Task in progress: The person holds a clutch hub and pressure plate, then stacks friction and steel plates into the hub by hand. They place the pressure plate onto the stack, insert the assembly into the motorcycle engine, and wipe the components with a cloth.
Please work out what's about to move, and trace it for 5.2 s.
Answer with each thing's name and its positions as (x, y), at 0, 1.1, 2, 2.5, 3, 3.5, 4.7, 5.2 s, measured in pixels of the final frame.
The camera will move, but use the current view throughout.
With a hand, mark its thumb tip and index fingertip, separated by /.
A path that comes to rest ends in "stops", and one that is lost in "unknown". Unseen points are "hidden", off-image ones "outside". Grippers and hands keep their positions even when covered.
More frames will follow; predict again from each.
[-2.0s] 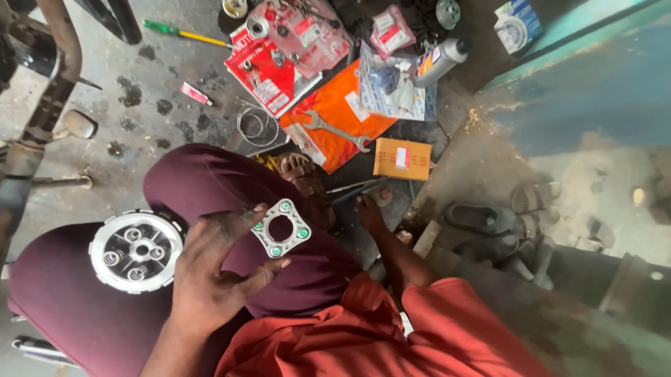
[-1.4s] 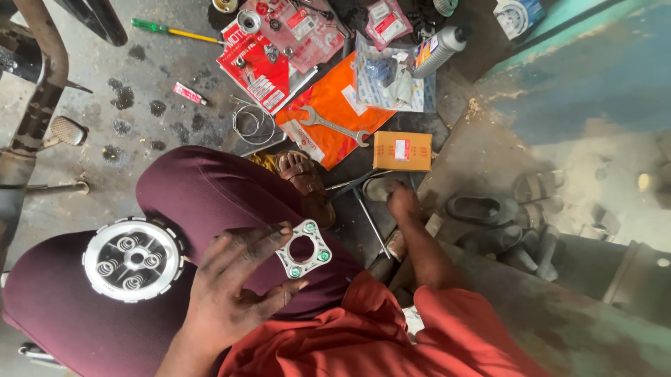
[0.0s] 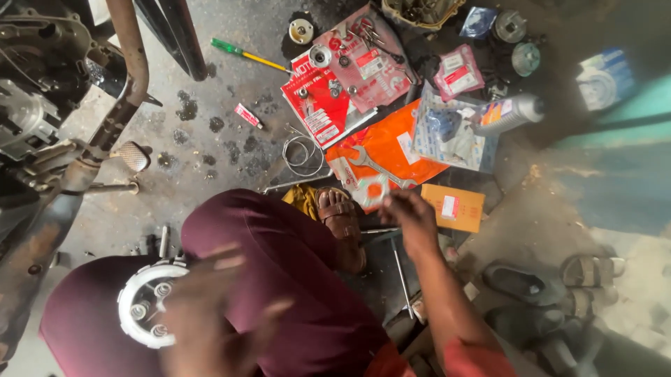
round silver clutch hub and plate assembly: (159, 305) (142, 321) (178, 281) (189, 294) (191, 325) (182, 335) (159, 323) (159, 323)
square metal lifter plate with green bolts: (372, 192) (359, 167) (353, 170) stops
bunch of clutch coil springs: (153, 310) (153, 310) (153, 310) (153, 310) (188, 340) (176, 349) (377, 204) (364, 178)
left hand: (275, 317)/(236, 274) (78, 313)/(80, 281) (196, 322)/(139, 258) (215, 337)/(141, 267) (181, 346)/(164, 320) (178, 365)/(166, 347) (340, 376)/(331, 341) unknown
right hand: (387, 202)/(386, 195) (366, 173)/(368, 170) (301, 170)/(294, 155) (272, 215)/(264, 194) (211, 324)/(182, 295) (199, 329)/(179, 310) (372, 192)/(375, 188) (390, 188)/(390, 174)

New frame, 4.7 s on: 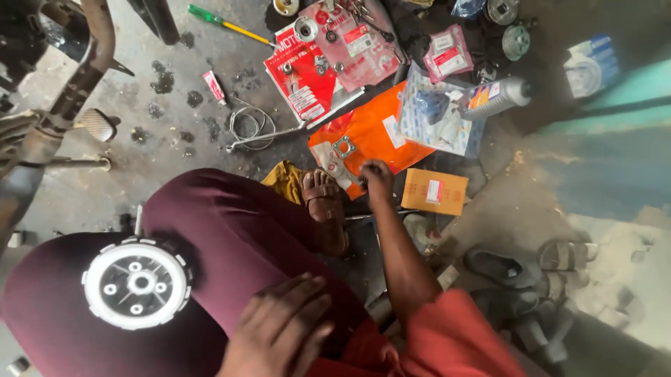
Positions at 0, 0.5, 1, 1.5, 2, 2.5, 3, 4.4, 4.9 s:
round silver clutch hub and plate assembly: (137, 283) (137, 283) (137, 283) (161, 326) outside outside outside outside outside
bunch of clutch coil springs: (367, 178) (352, 154) stops
right hand: (361, 168)/(365, 164) (380, 165)/(380, 151) (369, 161)/(369, 151) (187, 346)/(121, 295) outside/(142, 361) outside outside outside outside

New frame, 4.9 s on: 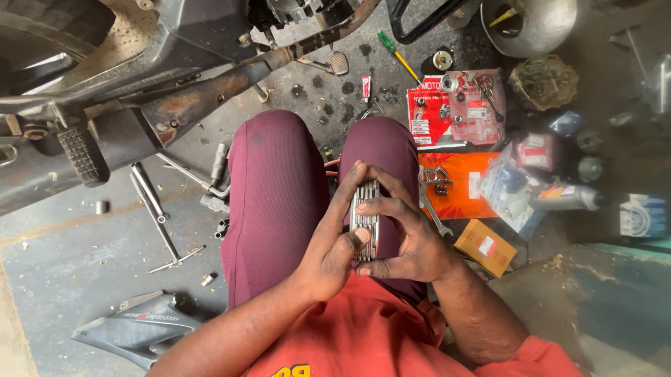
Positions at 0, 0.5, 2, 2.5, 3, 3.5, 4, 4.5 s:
round silver clutch hub and plate assembly: (365, 220) (350, 218) (353, 234) (368, 234) (377, 228) (371, 235) (374, 242) (377, 241)
left hand: (366, 231)/(358, 169) (351, 229)/(349, 173) (355, 246)/(357, 209) (377, 248)/(373, 209) (392, 253)/(381, 198) (391, 266)/(376, 204) (391, 277)/(373, 210) (397, 276)/(383, 218)
right hand: (361, 273)/(361, 210) (353, 267)/(349, 206) (358, 251)/(354, 196) (387, 250)/(374, 193) (407, 247)/(391, 186) (379, 269)/(388, 193) (393, 266)/(399, 198) (397, 277)/(401, 203)

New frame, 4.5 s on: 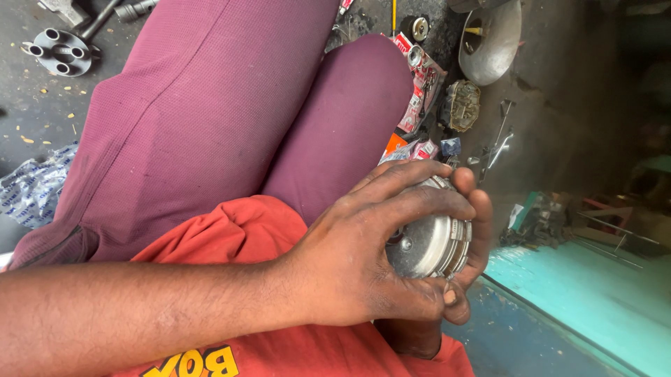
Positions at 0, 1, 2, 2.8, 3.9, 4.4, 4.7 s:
round silver clutch hub and plate assembly: (428, 237) (385, 229) (316, 246) (316, 229) (371, 208) (367, 210) (362, 204)
left hand: (448, 298)/(457, 214) (389, 278)/(423, 191) (321, 263)/(355, 223) (310, 242)/(349, 203) (359, 194)/(394, 136) (302, 105)/(406, 136) (297, 100)/(404, 127)
right hand: (470, 309)/(469, 202) (412, 274)/(431, 216) (350, 258)/(354, 234) (389, 229)/(376, 220) (345, 267)/(403, 178) (344, 293)/(423, 176) (370, 237)/(415, 192)

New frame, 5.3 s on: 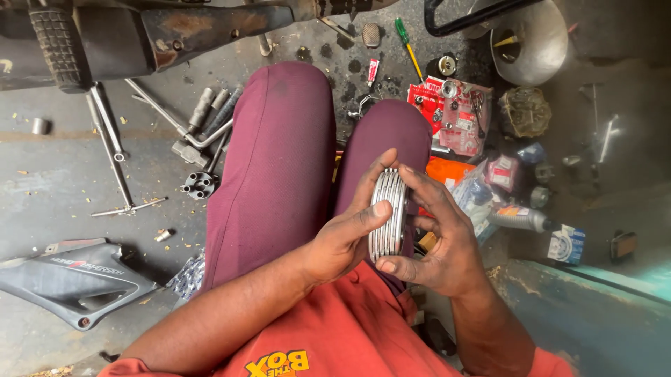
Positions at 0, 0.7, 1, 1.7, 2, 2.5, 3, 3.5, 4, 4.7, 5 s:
left hand: (381, 201)/(393, 155) (356, 175)/(380, 155) (362, 177)/(383, 156) (372, 187)/(380, 165) (377, 222)/(391, 166) (382, 231)/(393, 175) (382, 225)/(386, 179) (384, 236)/(387, 176) (381, 237)/(390, 177) (384, 249)/(398, 177) (381, 247)/(394, 177)
right hand: (383, 265)/(406, 172) (371, 247)/(392, 190) (367, 250)/(383, 200) (377, 253)/(390, 194) (383, 253)/(396, 194) (395, 251)/(406, 199) (385, 261)/(397, 216) (383, 261)/(396, 211) (385, 264)/(396, 212) (386, 272)/(398, 218) (384, 271)/(394, 223)

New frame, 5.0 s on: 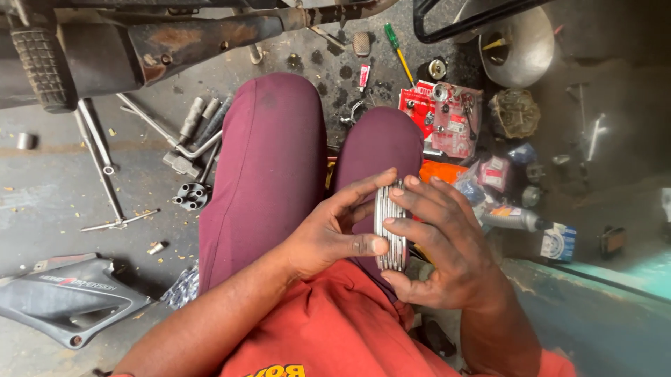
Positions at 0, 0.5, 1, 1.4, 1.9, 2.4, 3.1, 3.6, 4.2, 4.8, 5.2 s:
round silver clutch hub and plate assembly: (391, 226) (384, 226) (376, 223) (379, 229) (393, 238) (397, 235) (458, 229) (432, 215) (376, 67) (341, 3) outside
left hand: (380, 248)/(389, 178) (375, 259)/(388, 179) (371, 250)/(380, 180) (368, 255)/(381, 185) (375, 281)/(393, 201) (364, 271)/(392, 182) (449, 291)/(460, 171) (415, 268)/(449, 172) (366, 72)/(368, 29) (329, 0)/outside outside
right hand: (384, 272)/(391, 223) (377, 266)/(384, 227) (367, 278)/(389, 238) (375, 289)/(399, 228) (388, 308)/(414, 204) (399, 295)/(411, 198) (444, 287)/(463, 194) (442, 273)/(458, 179) (350, 87)/(411, 57) (350, 23)/(358, 8) (347, 7)/outside

